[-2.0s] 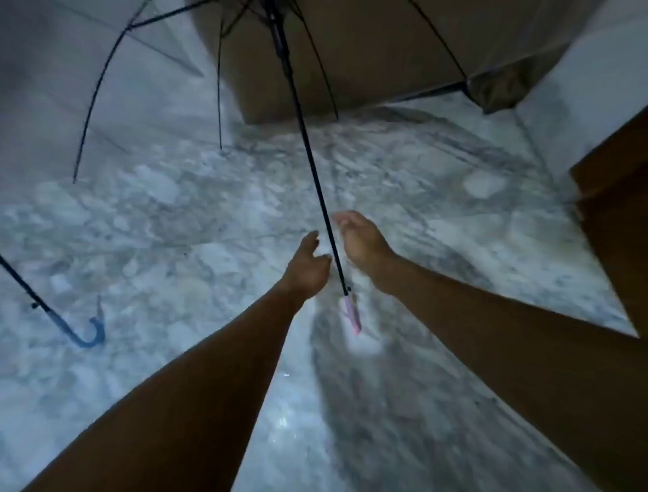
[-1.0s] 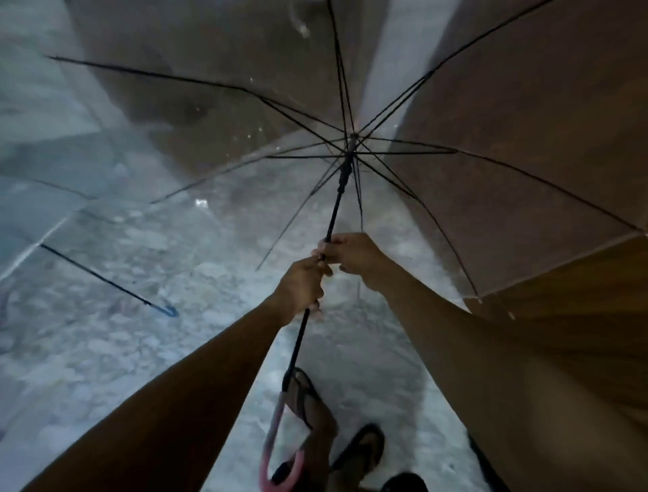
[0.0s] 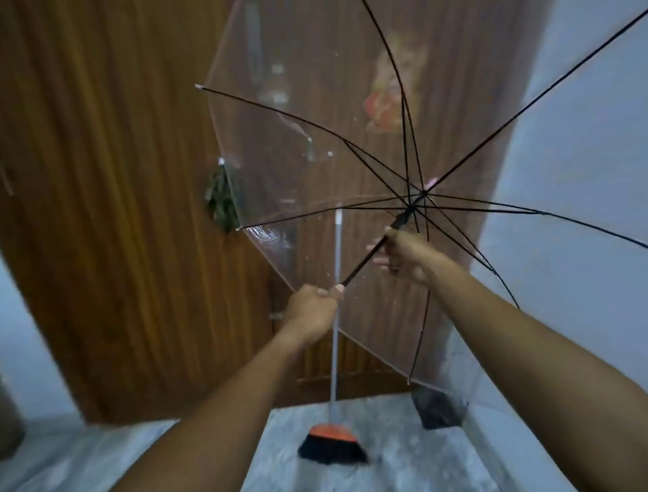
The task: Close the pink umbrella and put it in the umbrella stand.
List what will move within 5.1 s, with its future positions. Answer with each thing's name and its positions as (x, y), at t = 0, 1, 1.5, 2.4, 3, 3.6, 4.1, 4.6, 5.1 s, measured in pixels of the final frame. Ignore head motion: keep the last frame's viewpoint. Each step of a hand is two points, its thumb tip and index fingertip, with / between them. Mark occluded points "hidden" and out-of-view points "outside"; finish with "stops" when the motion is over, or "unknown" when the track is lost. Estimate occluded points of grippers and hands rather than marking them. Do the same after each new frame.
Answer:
pink umbrella: (403, 216) (585, 130) (580, 135) outside outside (535, 129) (483, 126) (524, 115) (534, 129)
left hand: (340, 282)/(322, 313) (456, 243)/(429, 275) (489, 228)/(469, 264) (507, 213)/(497, 250) (494, 226)/(496, 264) (459, 222)/(470, 255) (424, 196)/(436, 224) (451, 225)/(446, 262) (453, 205)/(430, 244)
right hand: (385, 231)/(375, 245) (540, 162)/(538, 161) (525, 171)/(524, 180) (552, 148)/(559, 158) (549, 156)/(532, 171) (475, 187)/(437, 204) (445, 225)/(425, 212) (545, 88)/(514, 154) (505, 174)/(498, 162)

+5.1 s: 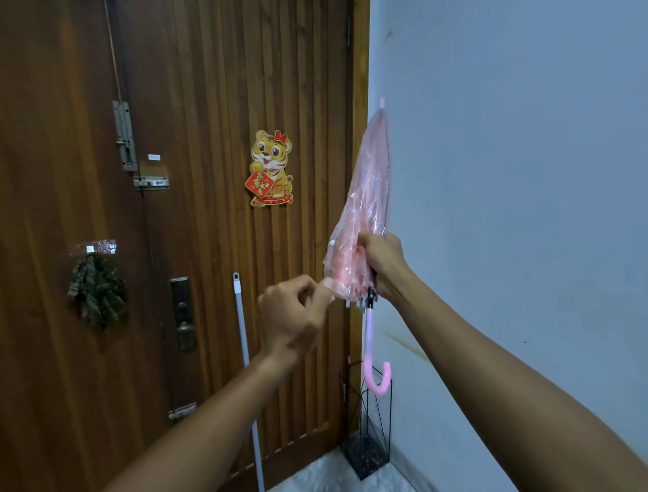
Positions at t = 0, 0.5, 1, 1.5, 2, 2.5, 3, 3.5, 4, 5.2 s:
pink umbrella: (362, 223) (296, 257) (302, 263) (277, 296) (274, 282) (264, 293) (267, 299) (274, 301) (278, 301) (278, 306)
left hand: (327, 276)/(319, 307) (301, 230)/(296, 239) (296, 245)/(301, 276) (284, 302)/(280, 290) (282, 283)/(271, 278) (275, 292)/(265, 285) (279, 297)/(273, 290) (282, 302)/(275, 290) (289, 302)/(278, 288) (301, 302)/(302, 292)
right hand: (358, 245)/(352, 237) (311, 284)/(310, 267) (322, 287)/(319, 275) (324, 302)/(317, 282) (274, 272)/(292, 274) (305, 268)/(308, 278) (315, 272)/(322, 276) (322, 273)/(321, 263) (323, 266)/(322, 258) (308, 258)/(306, 259)

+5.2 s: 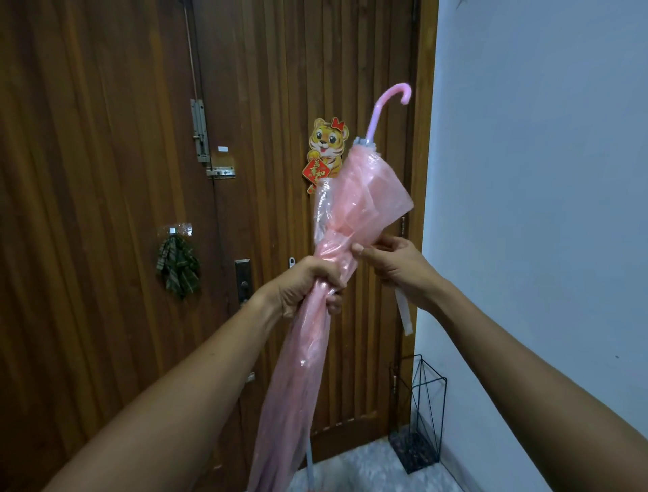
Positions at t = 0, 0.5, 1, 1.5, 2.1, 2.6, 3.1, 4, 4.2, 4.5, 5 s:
pink umbrella: (322, 289) (342, 284) (309, 281) (335, 282) (322, 291) (335, 288) (335, 285) (329, 290) (335, 285) (325, 281) (331, 281)
left hand: (344, 287)/(346, 277) (365, 286)/(356, 264) (327, 288)/(322, 281) (345, 287)/(377, 289) (344, 290)/(342, 286) (347, 295)/(363, 287) (370, 290)/(350, 261) (352, 302)/(361, 295) (364, 295)/(343, 262) (349, 288)/(342, 254) (364, 295)/(360, 283)
right hand: (353, 244)/(352, 245) (347, 246)/(352, 236) (351, 241)/(361, 255) (359, 244)/(349, 241) (349, 249)/(356, 260) (358, 246)/(358, 255) (341, 255)/(346, 256) (355, 251)/(347, 260) (341, 257)/(340, 257) (338, 249)/(346, 260) (349, 252)/(352, 252)

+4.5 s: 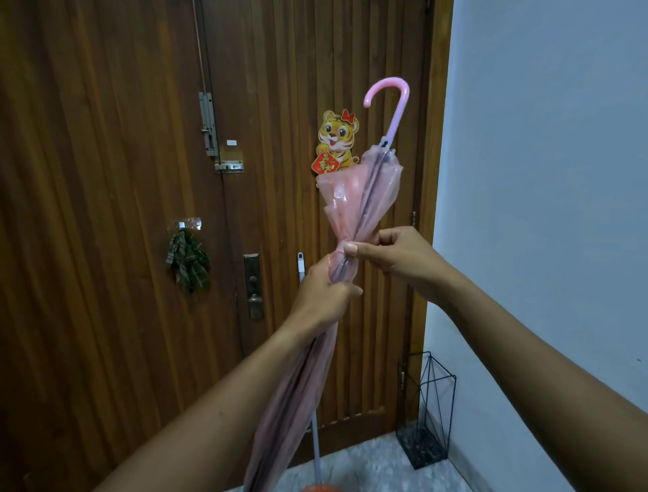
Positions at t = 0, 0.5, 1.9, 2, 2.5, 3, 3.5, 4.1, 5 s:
pink umbrella: (334, 279) (340, 280) (326, 291) (324, 291) (306, 284) (310, 280) (391, 271) (438, 257) (427, 346)
left hand: (358, 287)/(351, 251) (375, 295)/(370, 282) (332, 254)/(340, 234) (330, 254)/(339, 235) (313, 262)/(322, 238) (316, 263)/(326, 243) (384, 249)/(389, 250) (435, 255)/(437, 253) (421, 347)/(424, 347)
right hand: (347, 247)/(356, 258) (360, 250)/(362, 250) (342, 236)/(339, 238) (339, 235)/(335, 238) (317, 238)/(325, 243) (317, 242)/(327, 237) (391, 266)/(396, 257) (438, 262)/(438, 249) (425, 353)/(428, 352)

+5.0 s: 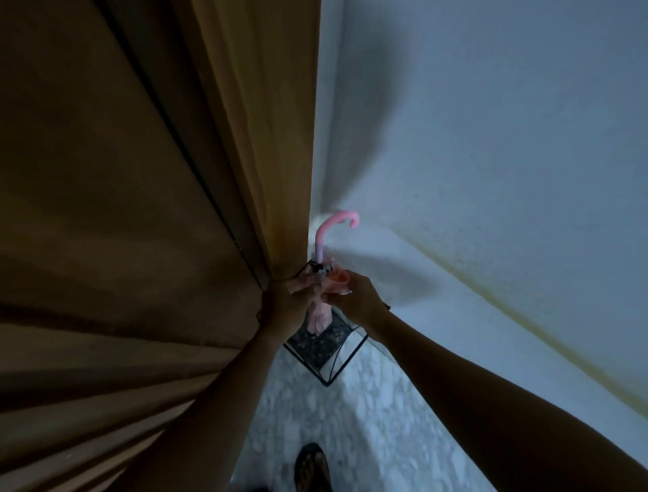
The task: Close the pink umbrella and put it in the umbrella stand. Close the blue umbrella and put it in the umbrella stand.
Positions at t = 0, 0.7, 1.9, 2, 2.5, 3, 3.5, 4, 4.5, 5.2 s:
left hand: (310, 289)/(317, 285) (305, 314)/(297, 297) unknown
right hand: (323, 302)/(327, 281) (324, 318)/(347, 292) unknown

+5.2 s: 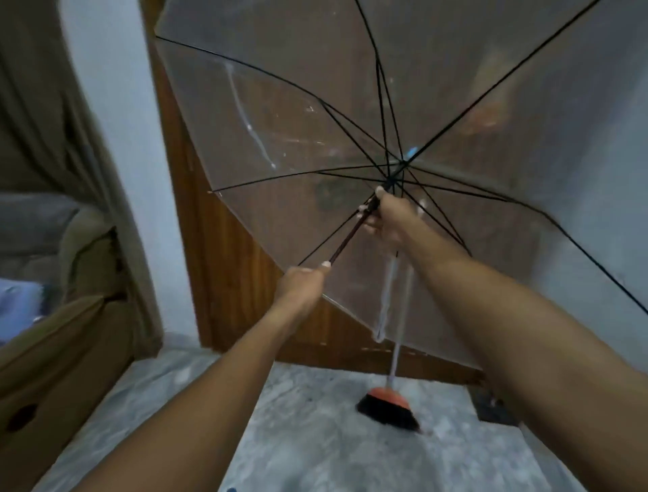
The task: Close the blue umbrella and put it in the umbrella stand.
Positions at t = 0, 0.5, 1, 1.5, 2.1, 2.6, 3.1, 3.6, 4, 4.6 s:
clear blue umbrella: (385, 188) outside outside outside (622, 117) outside outside outside (626, 143) (619, 146)
left hand: (328, 260)/(319, 285) (544, 264)/(527, 296) (619, 239)/(606, 270) (570, 201)/(564, 227) (557, 192)/(547, 211) (575, 199)/(566, 219) (572, 188)/(564, 202) (568, 206)/(564, 220) (567, 198)/(564, 213) (559, 199)/(560, 215)
right hand: (377, 190)/(365, 204) (616, 149)/(603, 164) outside (607, 149)/(608, 155) (599, 138)/(591, 148) (633, 133)/(637, 136) (600, 147)/(602, 153) (603, 161)/(607, 164) (583, 173)/(579, 179) (574, 171)/(564, 184)

